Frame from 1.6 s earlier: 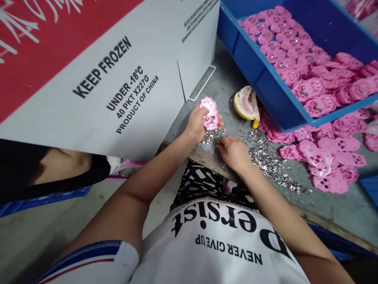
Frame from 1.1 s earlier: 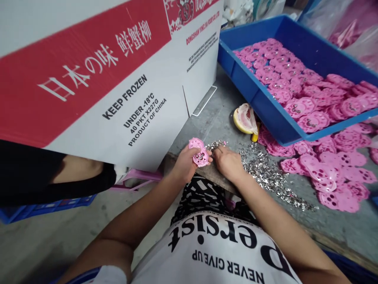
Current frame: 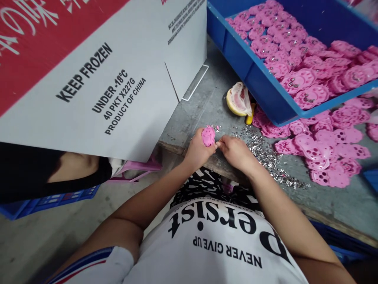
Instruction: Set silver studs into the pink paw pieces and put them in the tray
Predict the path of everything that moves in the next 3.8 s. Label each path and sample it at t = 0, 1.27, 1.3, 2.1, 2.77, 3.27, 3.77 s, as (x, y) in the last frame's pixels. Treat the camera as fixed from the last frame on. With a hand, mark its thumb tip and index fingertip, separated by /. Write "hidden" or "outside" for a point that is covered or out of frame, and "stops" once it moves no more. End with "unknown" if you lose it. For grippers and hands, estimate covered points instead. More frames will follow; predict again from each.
pink plastic paw piece: (209, 137) (221, 152) (221, 152) (227, 157) (227, 155) (235, 117) (333, 18)
left hand: (218, 147)/(209, 132) (226, 143)/(229, 137) (226, 143)/(230, 137) (231, 143)/(238, 144) (233, 160)/(235, 143) (247, 124)/(246, 107) (332, 26)/(345, 6)
right hand: (219, 143)/(218, 147) (229, 149)/(231, 156) (229, 149)/(231, 157) (232, 157)/(240, 165) (238, 149)/(235, 148) (247, 163)/(244, 168) (213, 166)/(212, 167)

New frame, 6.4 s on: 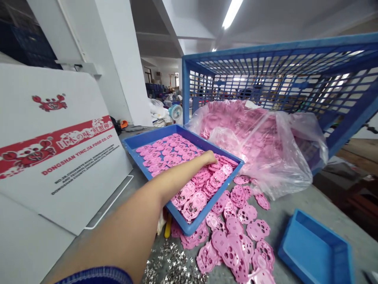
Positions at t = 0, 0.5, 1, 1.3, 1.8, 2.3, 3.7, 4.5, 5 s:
left hand: (219, 160)/(215, 159) (218, 160)/(215, 157) (203, 152)/(205, 145) (126, 211)/(125, 190) outside unknown

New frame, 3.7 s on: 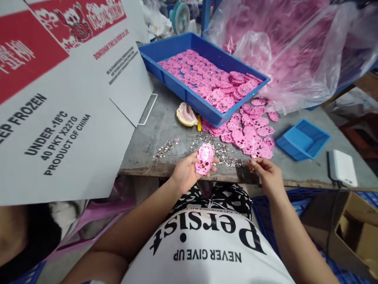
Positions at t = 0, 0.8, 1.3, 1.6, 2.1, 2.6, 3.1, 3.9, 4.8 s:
pink plastic paw piece: (204, 159) (208, 167) (209, 164) (207, 166) (211, 158) (198, 156) (202, 155) (201, 156) (201, 159)
small silver stud: hidden hidden hidden hidden (219, 166) (210, 163) (213, 162) hidden hidden
left hand: (203, 160)/(210, 154) (214, 168)/(213, 165) (215, 163)/(214, 163) (212, 164)/(212, 163) (223, 166)/(216, 160) (210, 162)/(205, 158) (213, 163)/(206, 157) (193, 148)/(206, 152) (209, 166)/(204, 146)
right hand: (250, 162)/(250, 163) (254, 163)/(250, 162) (252, 161)/(249, 163) (256, 157)/(256, 161) (218, 168)/(221, 170) (208, 163)/(211, 163) (211, 162)/(216, 167) (208, 159)/(210, 165) (208, 162)/(209, 167)

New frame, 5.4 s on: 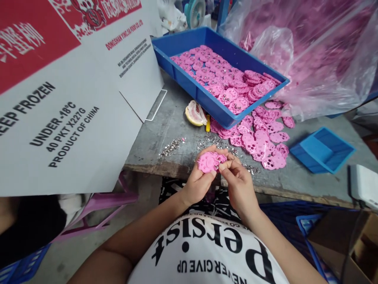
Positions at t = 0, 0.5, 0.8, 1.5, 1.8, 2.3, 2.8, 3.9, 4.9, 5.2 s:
pink plastic paw piece: (211, 162) (212, 163) (208, 160) (172, 171) (165, 166) (180, 154) (187, 157) (194, 156) (191, 157) (198, 149)
small silver stud: hidden hidden hidden hidden hidden (189, 153) (197, 155) (206, 156) (201, 159) hidden
left hand: (218, 171)/(215, 150) (219, 172)/(215, 150) (210, 165)/(206, 145) (179, 172)/(174, 161) (169, 164)/(170, 160) (192, 155)/(185, 150) (201, 154)/(194, 151) (211, 155)/(199, 154) (205, 158)/(194, 153) (209, 157)/(200, 149)
right hand: (219, 166)/(219, 173) (217, 164)/(219, 171) (222, 162)/(225, 163) (188, 139)/(185, 139) (191, 140)/(189, 144) (189, 151)/(193, 157) (197, 152)/(200, 160) (206, 154)/(207, 159) (201, 159)/(203, 162) (209, 155)/(211, 161)

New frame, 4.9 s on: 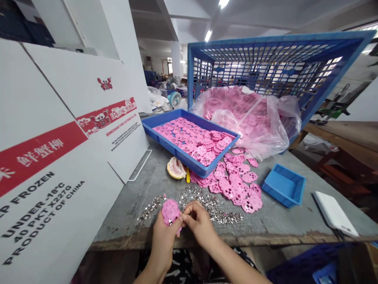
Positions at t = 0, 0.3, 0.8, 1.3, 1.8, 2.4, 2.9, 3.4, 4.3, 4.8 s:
pink plastic paw piece: (172, 215) (178, 205) (182, 215) (184, 217) (183, 215) (169, 217) (164, 220) (165, 218) (174, 218) (175, 217)
small silver stud: hidden hidden hidden hidden hidden hidden hidden (190, 199) (184, 220) (186, 216)
left hand: (185, 215)/(175, 210) (188, 212)/(180, 204) (184, 209)/(188, 200) (185, 213)/(189, 202) (185, 220)/(188, 203) (177, 219)/(175, 210) (161, 208)/(169, 212) (169, 211)/(171, 210) (188, 219)/(179, 211) (177, 209)/(180, 210)
right hand: (183, 216)/(185, 219) (188, 209)/(191, 216) (185, 213)/(190, 219) (185, 215)/(192, 221) (185, 216)/(187, 213) (209, 199)/(209, 196) (193, 197)/(192, 198) (186, 199)/(192, 197) (183, 221)/(186, 218) (183, 215)/(190, 220)

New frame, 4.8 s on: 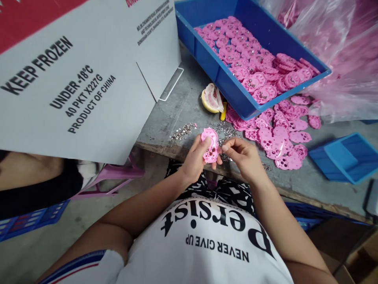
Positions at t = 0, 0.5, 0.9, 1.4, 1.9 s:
pink plastic paw piece: (210, 145) (212, 147) (212, 147) (198, 145) (203, 142)
left hand: (216, 138)/(215, 141) (203, 129)/(223, 137) (203, 130)/(222, 138) (191, 130)/(205, 140) (204, 129)/(206, 136)
right hand: (220, 146)/(224, 153) (217, 148)/(221, 156) (216, 149)/(220, 153) (224, 142)/(222, 144) (232, 138)/(235, 141)

